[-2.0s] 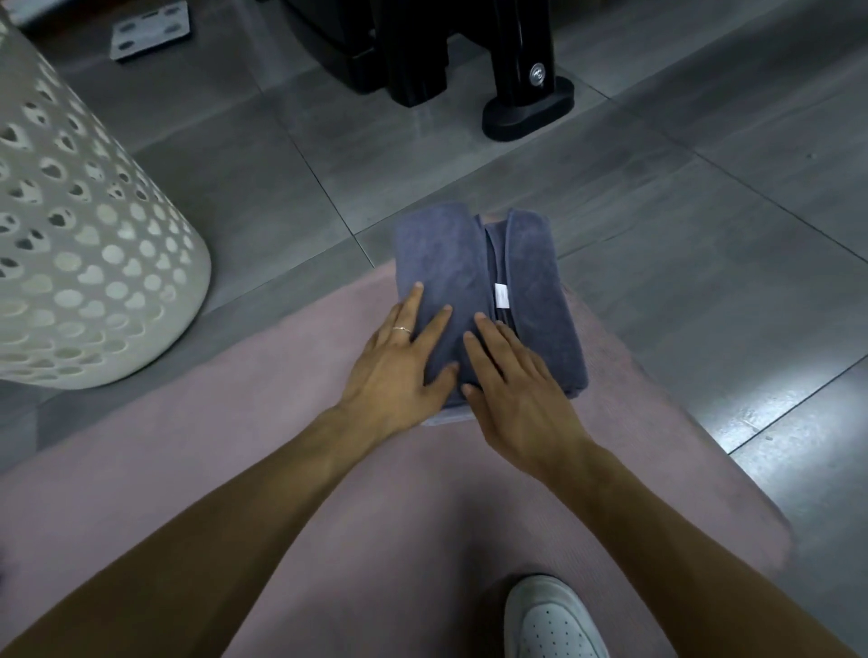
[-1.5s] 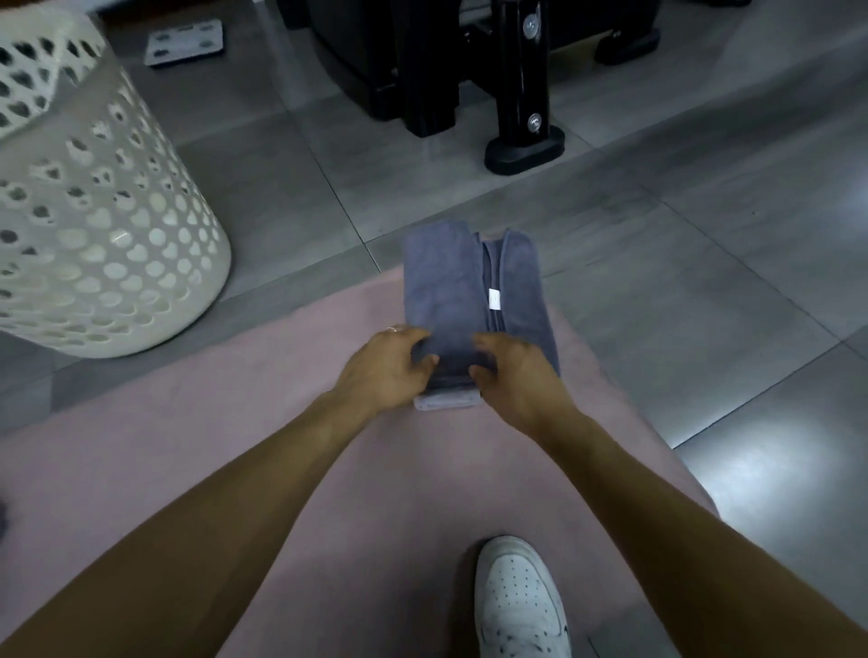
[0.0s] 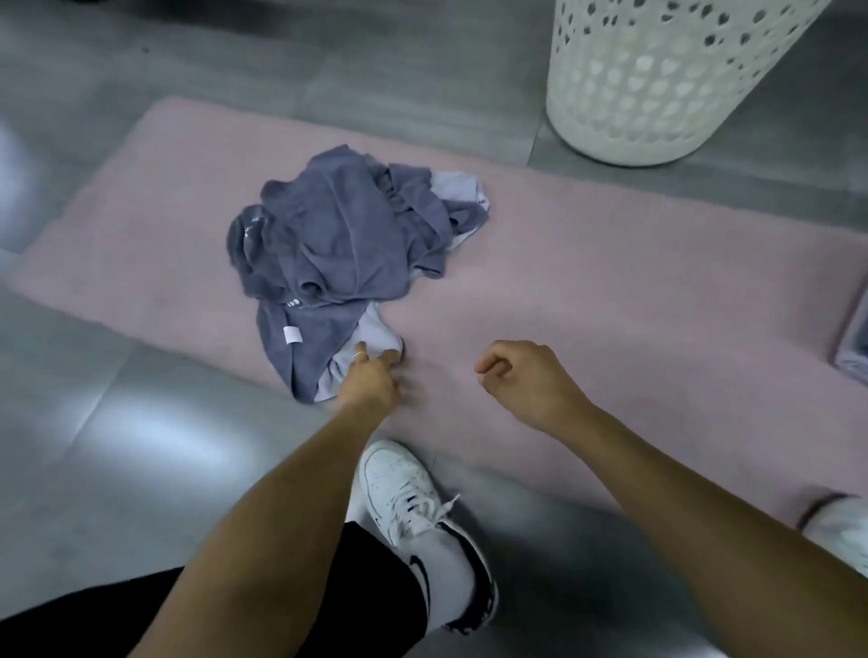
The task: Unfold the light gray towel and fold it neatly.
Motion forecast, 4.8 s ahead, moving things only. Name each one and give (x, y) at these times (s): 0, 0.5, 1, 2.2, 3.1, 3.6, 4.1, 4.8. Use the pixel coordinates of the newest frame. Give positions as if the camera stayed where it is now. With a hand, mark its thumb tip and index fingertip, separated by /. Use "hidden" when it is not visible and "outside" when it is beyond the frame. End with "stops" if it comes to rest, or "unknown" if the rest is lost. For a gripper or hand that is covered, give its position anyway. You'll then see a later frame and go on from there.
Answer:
light gray towel: (369, 339) (383, 318) (472, 368) outside outside outside outside outside
left hand: (388, 381)/(396, 356) (393, 350)/(406, 348) (453, 319)/(482, 300) unknown
right hand: (487, 375)/(477, 375) (502, 349)/(493, 348) (484, 338)/(470, 326) outside outside outside outside outside

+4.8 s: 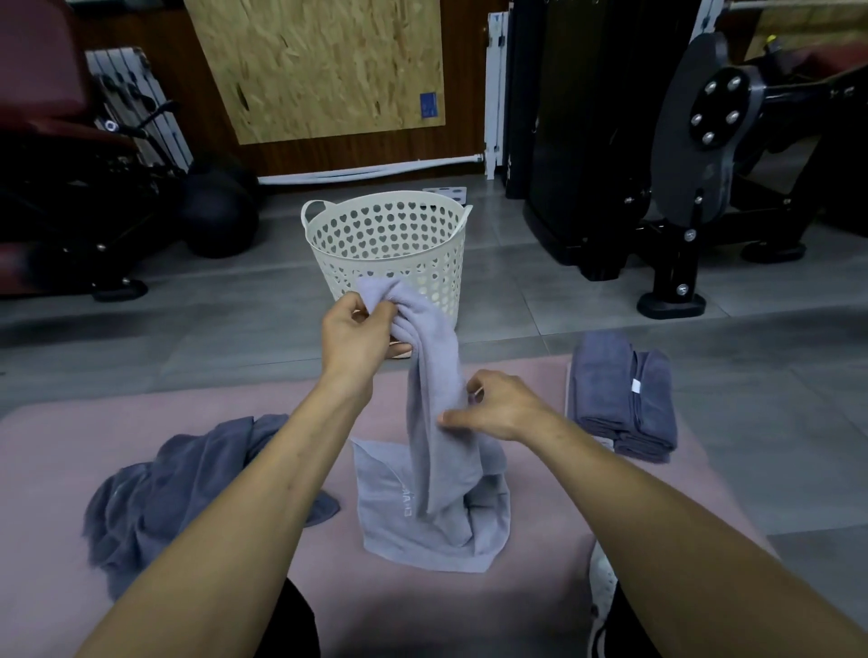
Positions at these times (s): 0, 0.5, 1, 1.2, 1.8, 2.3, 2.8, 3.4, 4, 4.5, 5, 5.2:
light gray towel: (441, 448) (427, 451) (434, 456) (433, 449) (427, 440) (433, 452) (436, 455) (378, 238) (433, 127) (445, 218) (414, 70) (417, 74)
left hand: (390, 308)/(387, 309) (373, 316)/(361, 311) (435, 386)/(420, 337) (410, 348)/(406, 358) (380, 338)/(369, 326) (402, 353)/(392, 361) (378, 357)/(371, 370) outside unknown
right hand: (442, 417)/(464, 403) (407, 385)/(437, 394) (436, 350)/(428, 351) (435, 350)/(445, 344) (499, 349)/(492, 361) (518, 341)/(504, 346) (525, 340)/(506, 347) outside unknown

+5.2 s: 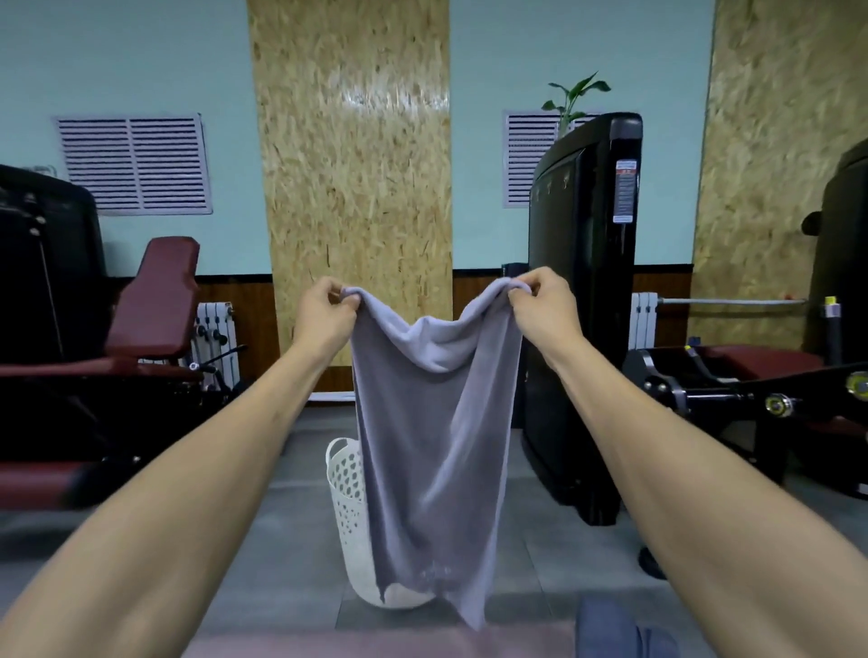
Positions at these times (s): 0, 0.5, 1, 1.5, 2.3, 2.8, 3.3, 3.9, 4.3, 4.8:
light gray towel: (434, 454) outside outside outside outside outside outside outside outside outside
left hand: (353, 296)/(352, 302) (358, 448)/(359, 454) outside outside outside outside outside outside outside outside
right hand: (521, 289)/(513, 289) (544, 433)/(533, 434) outside outside outside outside outside outside outside outside

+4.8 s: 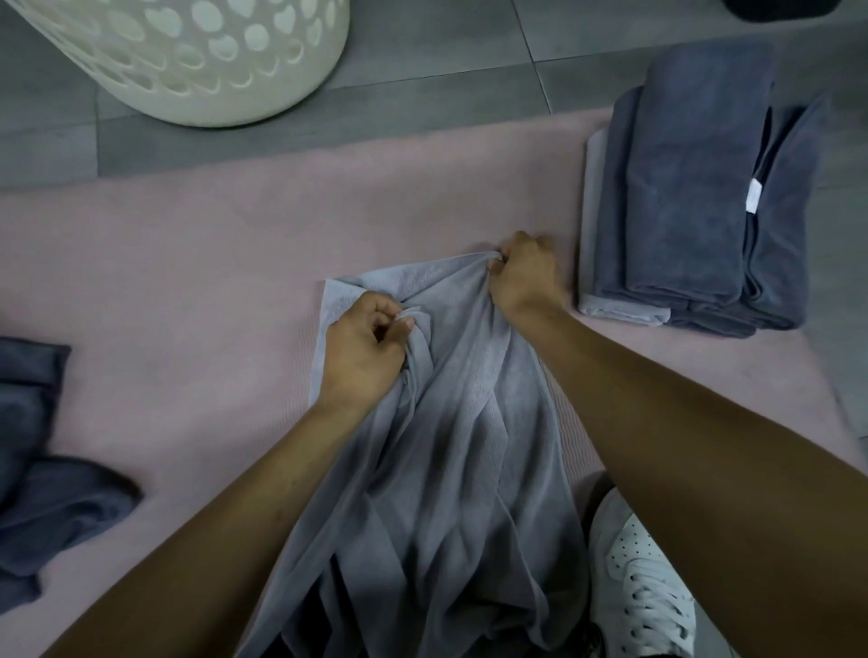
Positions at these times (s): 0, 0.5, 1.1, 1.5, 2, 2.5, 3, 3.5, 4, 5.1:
light gray towel: (441, 461) (429, 482) hidden hidden hidden hidden outside outside outside (379, 521)
left hand: (407, 313)/(405, 317) (329, 301)/(321, 311) unknown
right hand: (500, 251)/(507, 255) (481, 292)/(482, 274) unknown

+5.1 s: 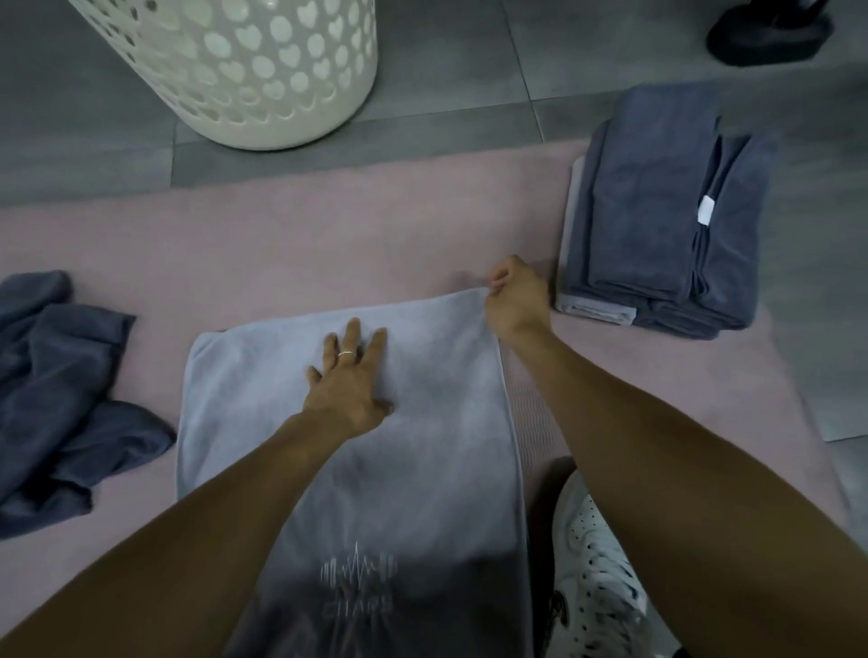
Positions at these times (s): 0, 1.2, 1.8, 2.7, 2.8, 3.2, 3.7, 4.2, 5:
light gray towel: (366, 475) (328, 462) (345, 499) (352, 499) (352, 498) (346, 522) (342, 537) (344, 546) (340, 497)
left hand: (391, 402)/(378, 328) (181, 333)/(186, 320) (228, 406)/(235, 370) outside outside outside outside outside outside
right hand: (506, 295)/(495, 285) (297, 339)/(298, 329) (321, 396)/(330, 368) outside outside outside outside outside outside

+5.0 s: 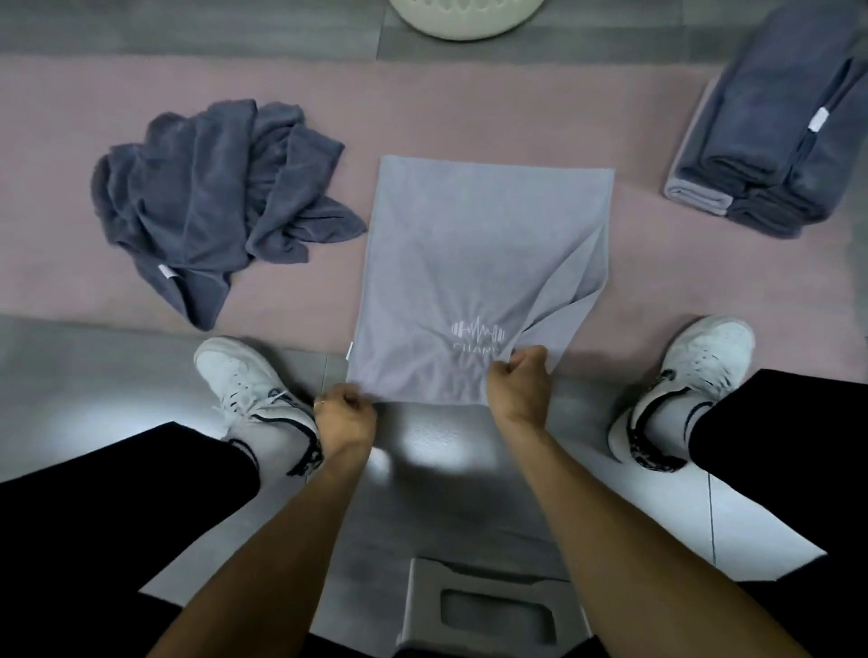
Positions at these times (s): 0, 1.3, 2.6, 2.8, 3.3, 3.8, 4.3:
light gray towel: (477, 278) (477, 256) outside outside (482, 276) (486, 244) (490, 249)
left hand: (358, 404)/(359, 393) (372, 272)/(377, 273) outside outside (340, 285)/(344, 280) (399, 211)/(402, 210) (569, 210)/(555, 209)
right hand: (507, 364)/(511, 363) (607, 267)/(606, 254) outside outside (632, 345)/(626, 325) (596, 213)/(598, 221) (589, 194)/(587, 197)

